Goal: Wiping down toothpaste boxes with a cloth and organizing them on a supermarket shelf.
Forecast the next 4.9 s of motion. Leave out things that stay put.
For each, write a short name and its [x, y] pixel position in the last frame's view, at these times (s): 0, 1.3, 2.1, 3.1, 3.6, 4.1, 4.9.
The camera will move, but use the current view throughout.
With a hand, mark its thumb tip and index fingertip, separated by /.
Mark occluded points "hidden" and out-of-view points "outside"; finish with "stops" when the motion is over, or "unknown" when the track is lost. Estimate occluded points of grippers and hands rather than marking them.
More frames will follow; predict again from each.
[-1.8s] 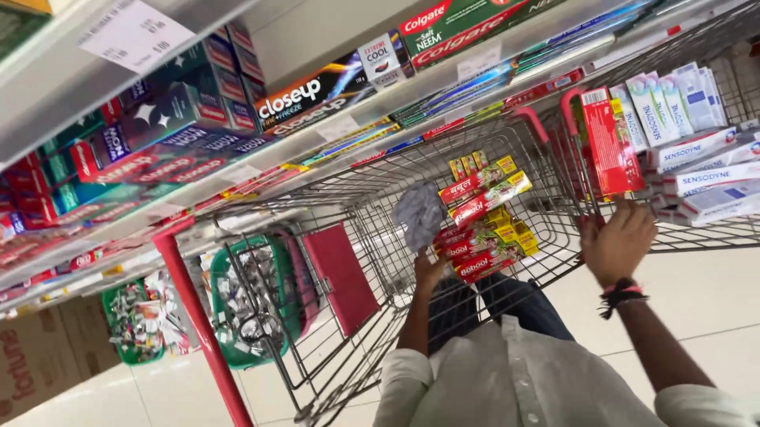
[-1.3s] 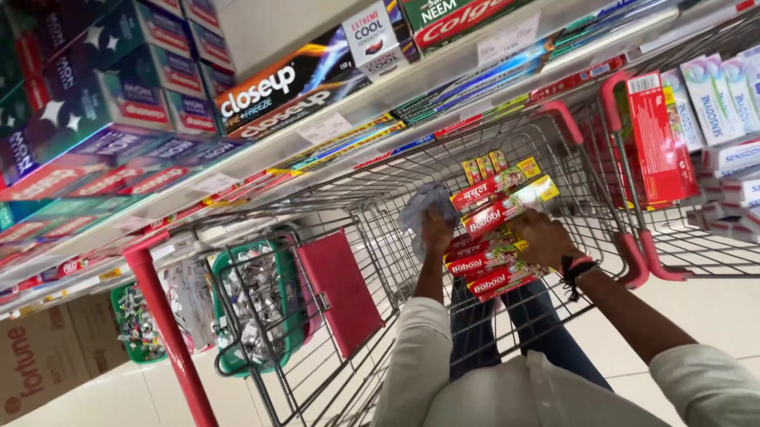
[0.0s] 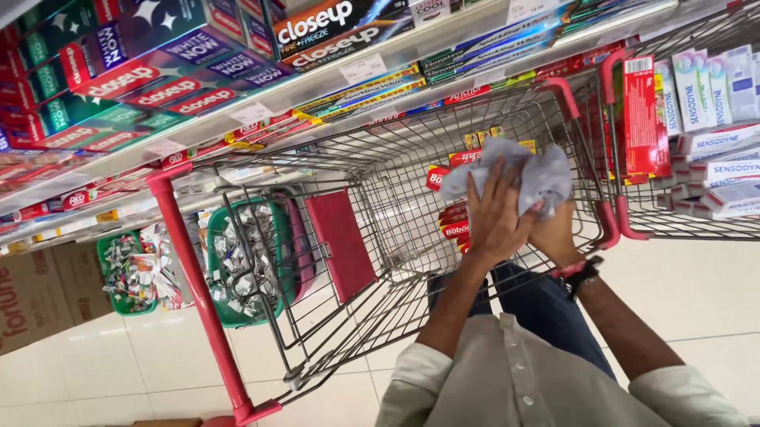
grey cloth: [511, 172] [474, 201] [449, 145] [428, 142] [410, 192] hidden hidden
red Babool toothpaste box: [487, 186] [501, 161] [494, 202] [490, 224] [495, 223] [484, 178] outside
left hand: [537, 200]/[513, 163] [484, 226]/[487, 218] [451, 159]/[428, 148] [426, 171]/[430, 170] [411, 185]/[416, 199] [403, 190]/[417, 180] outside
right hand: [514, 208]/[521, 186] [510, 215]/[502, 208] [528, 223]/[492, 232] [527, 248]/[510, 242] [532, 250]/[530, 222] [531, 199]/[566, 128] outside

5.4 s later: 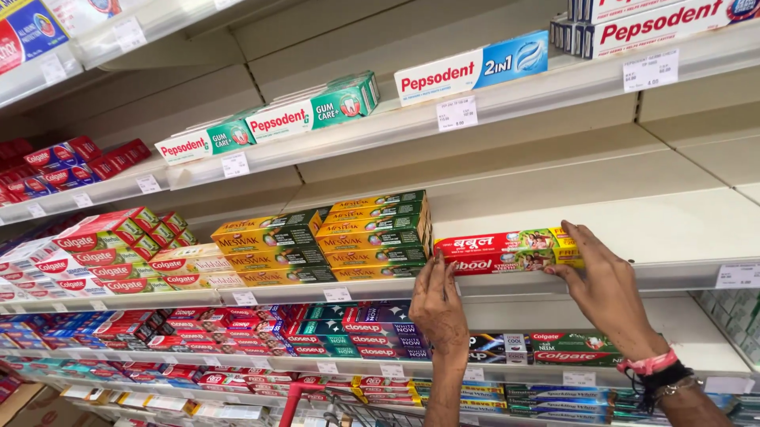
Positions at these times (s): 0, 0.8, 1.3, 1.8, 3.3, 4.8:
red Babool toothpaste box: [508, 251] [504, 251] [509, 252] [488, 281] stops
left hand: [448, 270]/[439, 256] [457, 290]/[450, 278] [461, 345]/[455, 327] outside/[447, 409] outside outside
right hand: [558, 266]/[568, 222] [554, 264]/[555, 223] [560, 265]/[559, 228] [576, 367]/[595, 346] outside outside

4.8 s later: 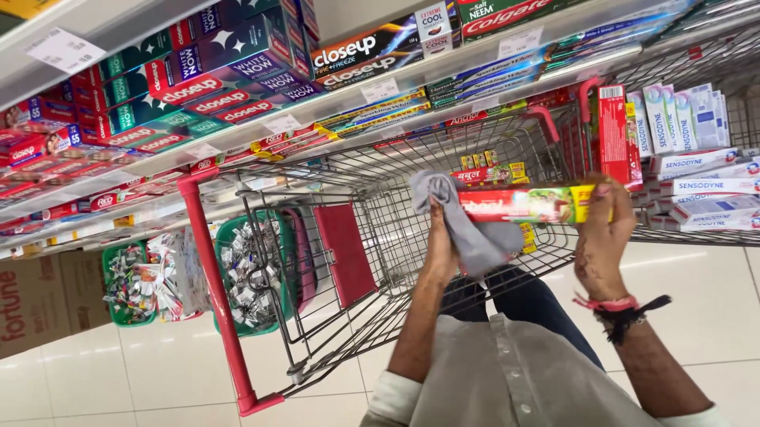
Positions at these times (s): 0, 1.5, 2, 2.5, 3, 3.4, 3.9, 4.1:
grey cloth: [468, 229] [446, 172] [432, 200] [404, 279] stops
red Babool toothpaste box: [531, 204] [475, 226] [481, 251] [508, 211] [470, 45] outside outside outside
left hand: [438, 202]/[458, 194] [410, 194]/[415, 180] [409, 193]/[415, 185] [419, 206]/[419, 186] [350, 79]/[330, 33] outside outside outside
right hand: [603, 187]/[587, 180] [509, 256]/[486, 266] [533, 269]/[515, 258] [565, 227]/[550, 198] [551, 55]/outside outside outside outside

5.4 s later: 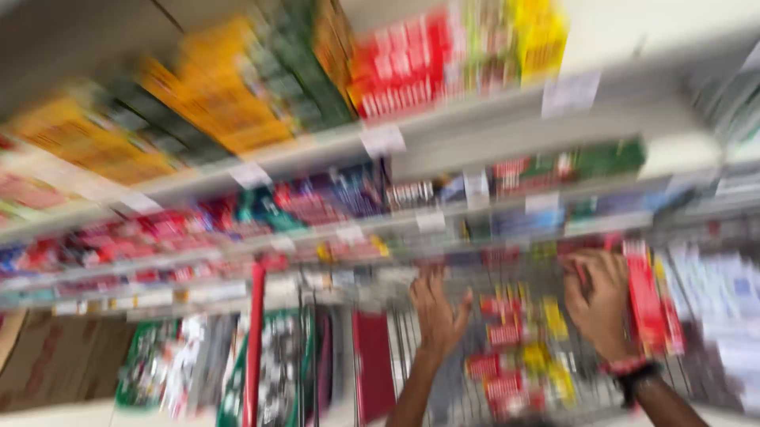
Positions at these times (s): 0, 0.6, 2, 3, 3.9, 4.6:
grey cloth: [449, 382] [449, 382] [490, 301] [487, 313] [450, 311] [497, 323]
red Babool toothpaste box: hidden [514, 329] [518, 318] [507, 342] [512, 348] [502, 337]
left hand: [470, 291]/[443, 268] [483, 330]/[469, 322] [509, 347]/[508, 333] [468, 298]/[473, 287] [435, 298]/[449, 286] [485, 316]/[476, 299]
right hand: [573, 270]/[568, 256] [546, 343]/[547, 322] [542, 333]/[538, 321] [536, 378]/[533, 349] [561, 369]/[536, 368] [540, 369]/[518, 370]

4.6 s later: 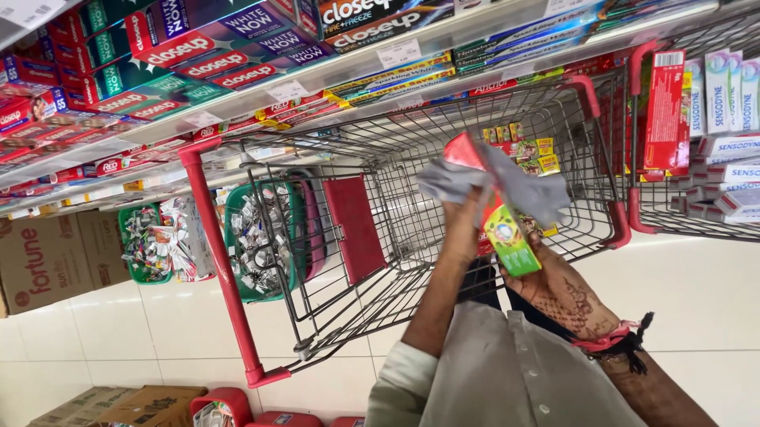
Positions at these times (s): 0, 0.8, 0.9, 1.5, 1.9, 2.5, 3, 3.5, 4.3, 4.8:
grey cloth: [492, 186] [465, 185] [467, 187] [486, 184] [436, 167] [430, 235] hidden hidden hidden hidden
red Babool toothpaste box: [493, 206] [492, 195] [494, 195] [484, 196] [509, 217] [517, 215] [501, 108] outside outside outside
left hand: [475, 183]/[464, 167] [495, 222]/[488, 201] [502, 229]/[492, 206] [476, 210]/[475, 199] [425, 178]/[434, 168] [404, 181]/[406, 180] [397, 118]/[401, 94] outside outside outside
right hand: [535, 236]/[510, 239] [539, 237]/[500, 244] [543, 238]/[510, 239] [536, 257]/[520, 238] [559, 257]/[573, 213] [586, 234]/[591, 194] [583, 154]/[635, 68] outside outside outside

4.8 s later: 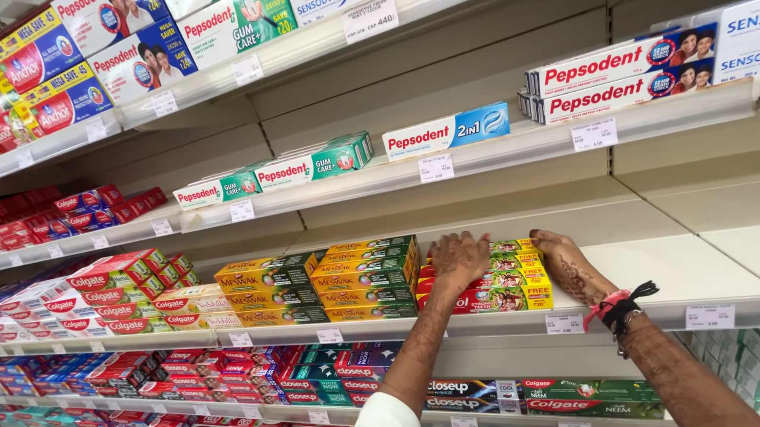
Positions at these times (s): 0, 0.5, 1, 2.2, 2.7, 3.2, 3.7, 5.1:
left hand: [485, 238]/[464, 240] [495, 250]/[471, 246] [499, 253]/[472, 240] outside outside outside outside outside
right hand: [536, 244]/[524, 239] [530, 234]/[516, 245] [538, 230]/[536, 236] outside outside outside outside outside

